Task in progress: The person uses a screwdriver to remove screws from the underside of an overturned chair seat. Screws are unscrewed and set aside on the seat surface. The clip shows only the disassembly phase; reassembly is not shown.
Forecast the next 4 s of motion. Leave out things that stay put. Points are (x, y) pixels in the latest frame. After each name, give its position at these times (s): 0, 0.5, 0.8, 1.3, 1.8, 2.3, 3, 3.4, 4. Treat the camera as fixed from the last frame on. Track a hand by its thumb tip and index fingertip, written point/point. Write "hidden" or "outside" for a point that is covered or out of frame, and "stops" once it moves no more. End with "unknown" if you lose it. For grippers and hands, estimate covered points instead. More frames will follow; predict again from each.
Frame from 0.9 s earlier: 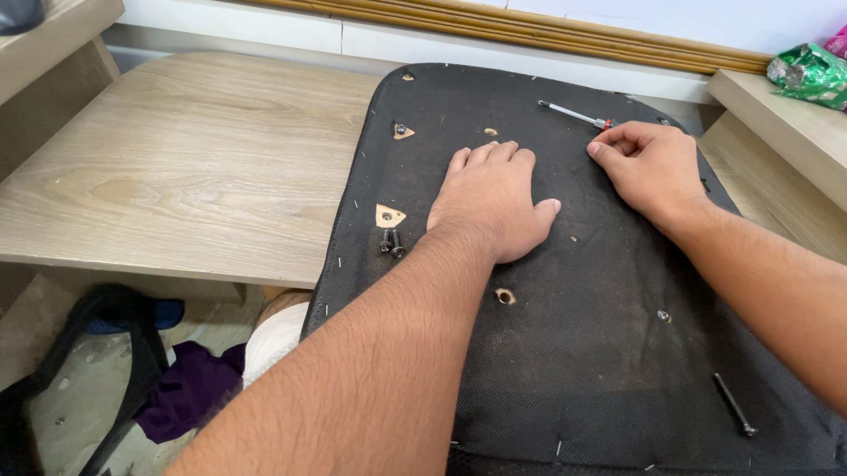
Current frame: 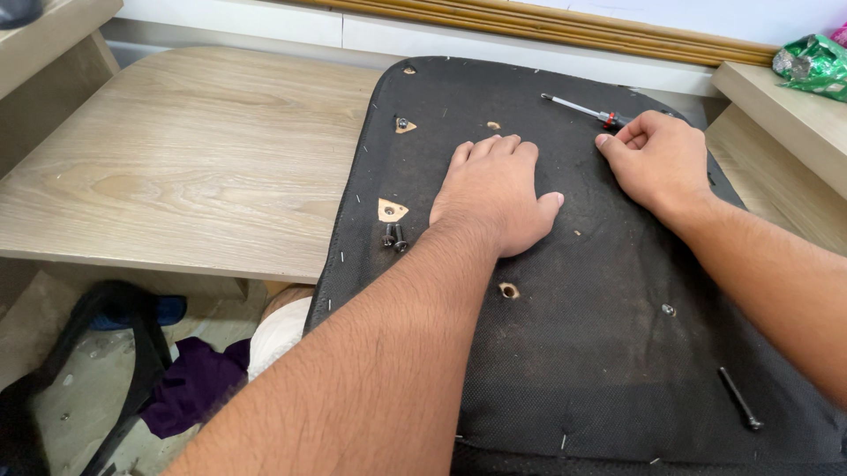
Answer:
left hand: (555, 197)/(524, 150) (554, 197)/(524, 149) (555, 197)/(524, 149) (553, 197)/(522, 153) (469, 155)/(417, 110) (411, 136)/(385, 97) (408, 127)/(387, 96) (410, 129)/(388, 98) (414, 134)/(396, 100)
right hand: (603, 143)/(619, 150) (601, 145)/(604, 145) (604, 143)/(617, 150) (601, 144)/(608, 144) (616, 135)/(627, 131) (620, 136)/(637, 122) (620, 134)/(630, 127) stops

